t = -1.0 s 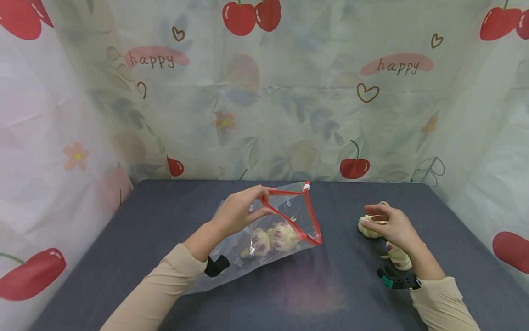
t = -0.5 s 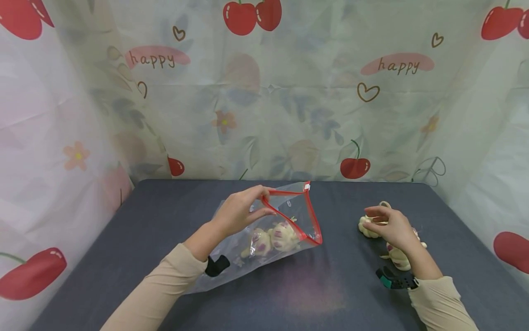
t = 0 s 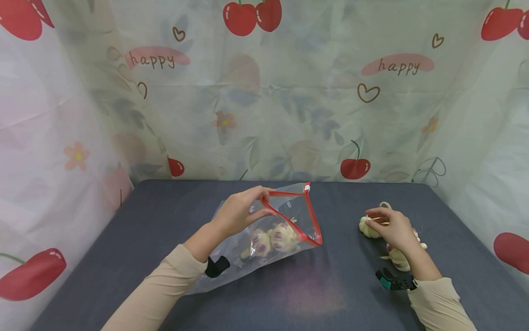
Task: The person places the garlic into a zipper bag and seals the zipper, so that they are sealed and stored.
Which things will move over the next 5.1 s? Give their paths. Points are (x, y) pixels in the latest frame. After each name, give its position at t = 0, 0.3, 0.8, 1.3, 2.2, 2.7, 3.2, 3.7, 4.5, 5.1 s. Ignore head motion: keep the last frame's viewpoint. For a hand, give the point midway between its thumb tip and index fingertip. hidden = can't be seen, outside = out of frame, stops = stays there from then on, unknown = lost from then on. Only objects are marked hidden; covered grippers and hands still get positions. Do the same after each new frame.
white garlic bulb: (370, 227) (370, 225) (366, 219) (361, 212) (352, 208) (347, 207) (342, 208) (335, 208) (319, 213) (311, 216)
right hand: (362, 215) (364, 211) (366, 205) (361, 200) (358, 195) (355, 194) (352, 194) (345, 195) (329, 199) (321, 201)

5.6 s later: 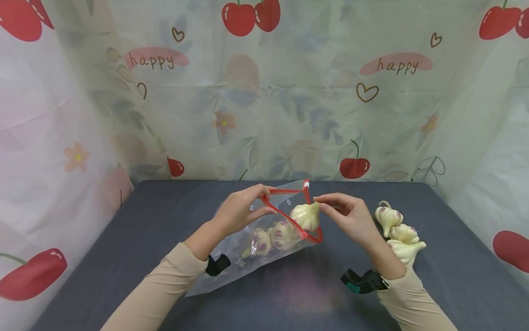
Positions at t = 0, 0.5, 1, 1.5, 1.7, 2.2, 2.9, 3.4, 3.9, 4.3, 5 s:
clear zipper bag with red seal: (263, 234) (263, 235) (261, 234) (261, 235) (261, 235) (261, 235) (260, 234) (259, 232) (258, 227) stops
white garlic bulb: (305, 217) (302, 221) (291, 226) (285, 231) (285, 233) (287, 236) (285, 235) (283, 233) (279, 230) (272, 230) (272, 232)
left hand: (271, 206) (272, 205) (273, 203) (273, 203) (274, 203) (273, 202) (270, 202) (267, 200) (262, 194) stops
right hand: (316, 202) (312, 206) (304, 212) (298, 217) (297, 219) (306, 213) (325, 208) (341, 206) (356, 207) (372, 208) (398, 222)

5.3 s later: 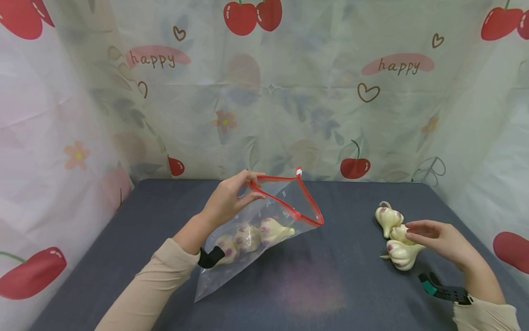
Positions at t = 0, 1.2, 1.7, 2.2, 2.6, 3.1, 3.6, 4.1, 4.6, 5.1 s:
white garlic bulb with root stub: (402, 255) (400, 247) (395, 238) (386, 224) (379, 216) (370, 208) (363, 203) (351, 201) (340, 201) (324, 205)
right hand: (400, 229) (402, 230) (399, 220) (393, 210) (387, 202) (379, 195) (372, 190) (361, 188) (351, 186) (335, 190)

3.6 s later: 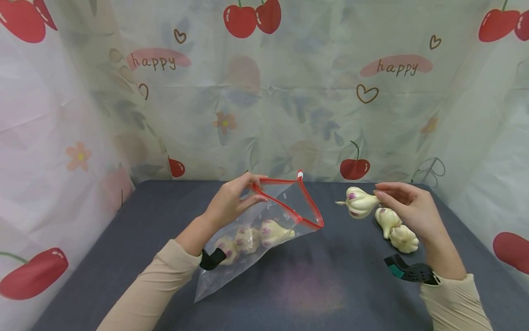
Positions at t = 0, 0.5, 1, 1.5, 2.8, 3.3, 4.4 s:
white garlic bulb: (273, 234) (272, 234) (272, 233) (272, 233) (269, 233) (268, 233) (260, 230)
white garlic bulb with root stub: (360, 202) (348, 200) (336, 200) (321, 203) (293, 216) (287, 223) (282, 218)
left hand: (264, 195) (264, 195) (264, 196) (264, 196) (262, 194) (262, 195) (255, 188)
right hand: (371, 191) (361, 188) (350, 187) (334, 190) (304, 202) (300, 207) (326, 200)

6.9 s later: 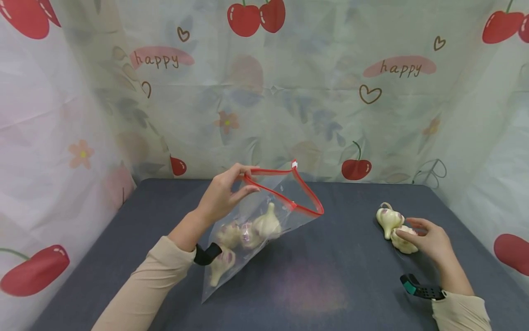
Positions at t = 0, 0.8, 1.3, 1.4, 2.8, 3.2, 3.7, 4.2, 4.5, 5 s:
white garlic bulb: (405, 240) (407, 239) (410, 232) (410, 229) (394, 206) (386, 199) (376, 193) (368, 190) (365, 190) (356, 190)
right hand: (397, 223) (399, 225) (402, 219) (402, 217) (390, 195) (381, 191) (371, 185) (364, 183) (360, 183) (353, 182)

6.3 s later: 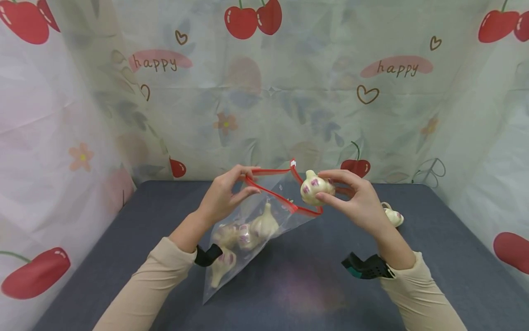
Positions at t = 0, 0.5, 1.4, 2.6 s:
white garlic bulb: (317, 189) (307, 193) (296, 197) (284, 224)
right hand: (317, 186) (307, 189) (295, 193) (310, 193)

